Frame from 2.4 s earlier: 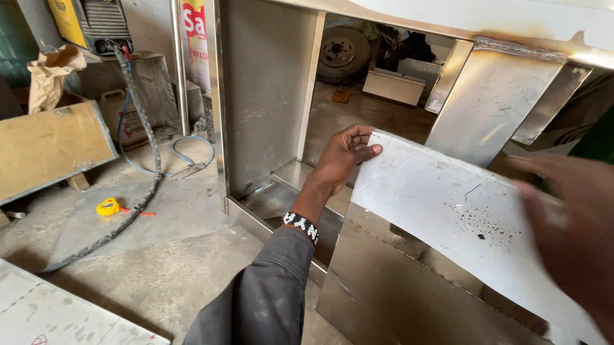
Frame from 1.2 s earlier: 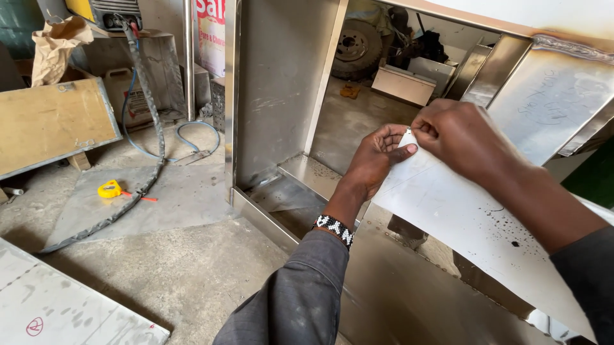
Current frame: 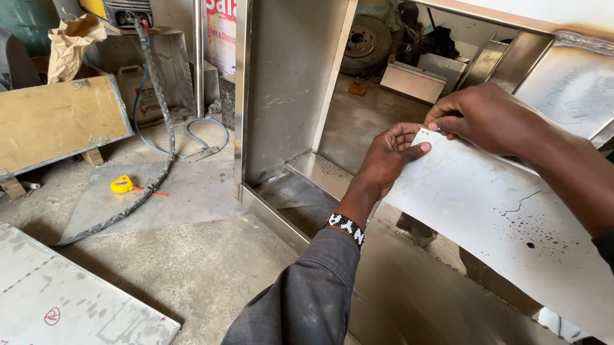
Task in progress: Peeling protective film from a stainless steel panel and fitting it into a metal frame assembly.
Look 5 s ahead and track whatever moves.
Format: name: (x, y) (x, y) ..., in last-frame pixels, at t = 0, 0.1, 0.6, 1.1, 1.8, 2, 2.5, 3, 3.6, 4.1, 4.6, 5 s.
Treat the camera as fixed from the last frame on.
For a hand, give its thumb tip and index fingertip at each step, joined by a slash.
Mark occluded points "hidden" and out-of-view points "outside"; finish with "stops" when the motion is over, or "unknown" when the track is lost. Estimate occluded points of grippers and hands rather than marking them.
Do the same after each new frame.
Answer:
stainless steel panel with white protective film: (480, 257) (481, 257) (481, 259) (482, 255) (482, 257) (483, 258) (482, 259) (485, 260) (488, 262) stops
left hand: (429, 148)/(425, 130) (429, 149)/(424, 131) (428, 148)/(428, 130) (425, 134)/(426, 130) (424, 131)/(428, 127) (425, 132)/(430, 130) (418, 135)/(422, 133) (420, 131)/(421, 128) (421, 134)/(421, 132) stops
right hand: (432, 127)/(428, 129) (427, 131)/(431, 136) (449, 120)/(445, 125) (441, 119)/(435, 126) (447, 120)/(435, 127) (444, 120)/(434, 126) stops

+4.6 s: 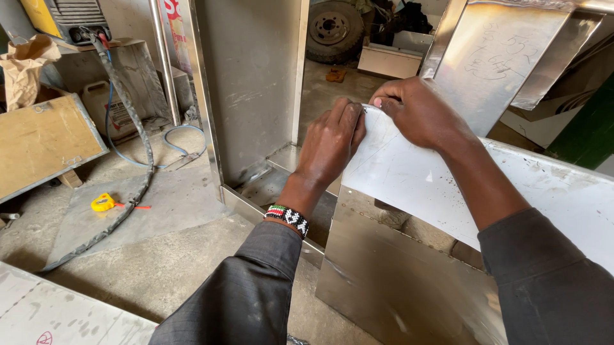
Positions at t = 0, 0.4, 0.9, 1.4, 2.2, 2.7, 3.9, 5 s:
left hand: (362, 115)/(359, 112) (362, 119)/(359, 117) (359, 124)/(359, 116) (364, 145)/(358, 143) (364, 117)/(368, 112) (367, 106)/(373, 105) stops
right hand: (378, 99)/(371, 107) (378, 98)/(370, 106) (378, 98)/(371, 106) (379, 97)/(372, 105) (377, 101)/(368, 108) (374, 112)/(377, 106) (376, 102)/(377, 104) (379, 116)/(374, 109)

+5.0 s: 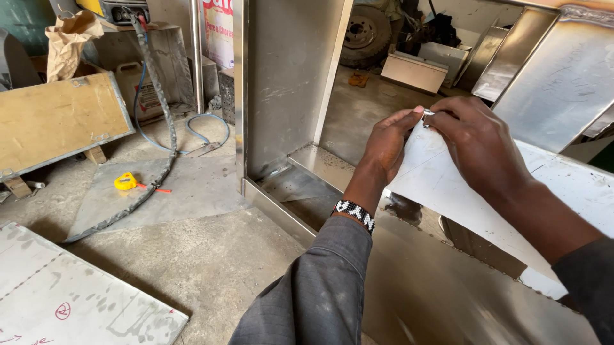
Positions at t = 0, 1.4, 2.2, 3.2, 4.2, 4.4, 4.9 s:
stainless steel panel with white protective film: (476, 249) (472, 246) (469, 245) (468, 249) (461, 244) stops
left hand: (422, 109)/(428, 111) (421, 109)/(424, 112) (423, 109)/(426, 112) (420, 110)/(428, 111) (427, 138)/(427, 113) stops
right hand: (434, 124)/(429, 116) (427, 129)/(437, 114) (432, 127)/(443, 110) (438, 115)/(446, 117) (437, 138)/(437, 122) (442, 125)/(450, 126) (430, 145)/(437, 125)

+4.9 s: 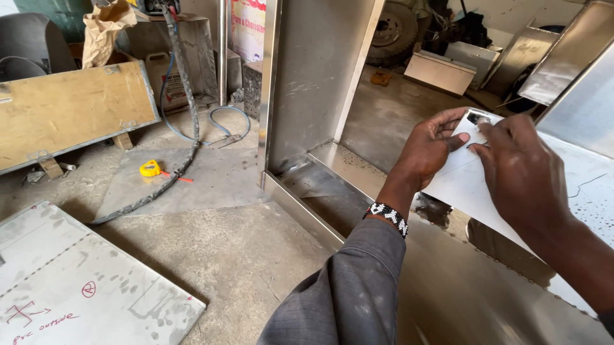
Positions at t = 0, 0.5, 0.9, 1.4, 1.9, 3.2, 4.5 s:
stainless steel panel with white protective film: (501, 251) (503, 254) (505, 251) (504, 252) (507, 252) (538, 260) (558, 272)
left hand: (468, 139)/(470, 112) (472, 143)/(472, 110) (467, 146)/(471, 112) (469, 145)/(475, 110) (471, 146)/(476, 112) (453, 123)/(462, 118) (469, 107)/(477, 106)
right hand: (475, 147)/(484, 126) (474, 135)/(474, 130) (472, 139)/(485, 125) (477, 135)/(476, 133) (471, 130)/(478, 124) (550, 148)/(538, 129) (549, 147)/(538, 130)

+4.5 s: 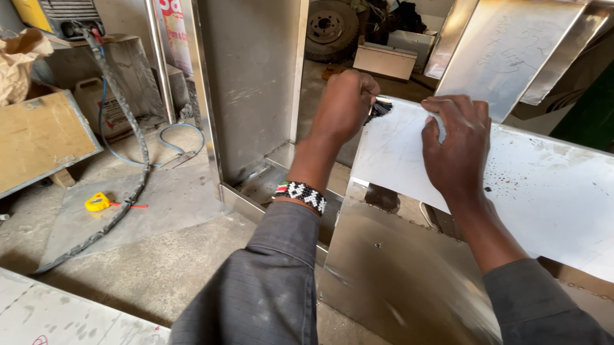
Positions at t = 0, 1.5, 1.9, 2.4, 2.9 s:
stainless steel panel with white protective film: (460, 228) (460, 235) (458, 231) (454, 233) (503, 248)
left hand: (372, 97)/(379, 95) (368, 117)/(368, 95) (371, 111)/(371, 101) (375, 108)/(366, 102) (388, 129)/(369, 138)
right hand: (434, 122)/(423, 109) (419, 120)/(404, 99) (396, 112)/(389, 117) (450, 115)/(448, 104) outside

